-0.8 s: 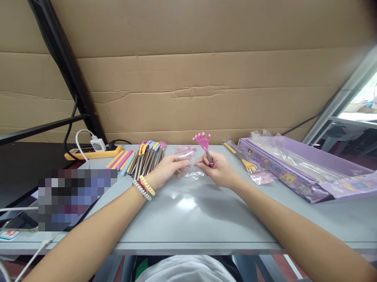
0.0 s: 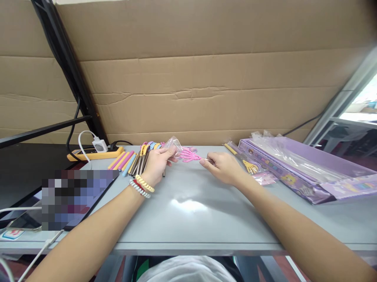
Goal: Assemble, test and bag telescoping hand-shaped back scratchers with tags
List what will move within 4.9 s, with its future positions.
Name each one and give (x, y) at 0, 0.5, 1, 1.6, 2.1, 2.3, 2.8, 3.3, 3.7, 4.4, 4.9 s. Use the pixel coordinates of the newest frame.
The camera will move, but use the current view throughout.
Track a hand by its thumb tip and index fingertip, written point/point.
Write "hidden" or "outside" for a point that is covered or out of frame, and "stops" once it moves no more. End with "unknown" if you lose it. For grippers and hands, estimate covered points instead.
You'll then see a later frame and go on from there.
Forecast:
pink hand-shaped back scratcher: (200, 159) (201, 159) (202, 160) (203, 161) (204, 160) (204, 161) (199, 162) (189, 162) (186, 163) (185, 163) (178, 172)
clear plastic sleeve bag: (172, 146) (173, 145) (174, 146) (178, 147) (179, 147) (183, 151) (179, 148) (173, 142) (170, 141) (170, 144) (166, 133)
left hand: (179, 146)/(177, 153) (178, 145)/(178, 153) (179, 145)/(179, 154) (182, 149)/(186, 156) (182, 150)/(189, 156) (188, 155)/(193, 165) (187, 150)/(188, 156) (182, 146)/(181, 152) (180, 144)/(181, 153) (181, 146)/(185, 153) (179, 139)/(183, 150)
right hand: (200, 160)/(214, 167) (201, 160)/(215, 168) (202, 162)/(214, 169) (200, 163)/(216, 170) (201, 163)/(216, 170) (201, 163)/(215, 170) (195, 166)/(209, 173) (192, 176)/(205, 180) (189, 179)/(202, 182) (188, 179)/(201, 183) (189, 187)/(181, 172)

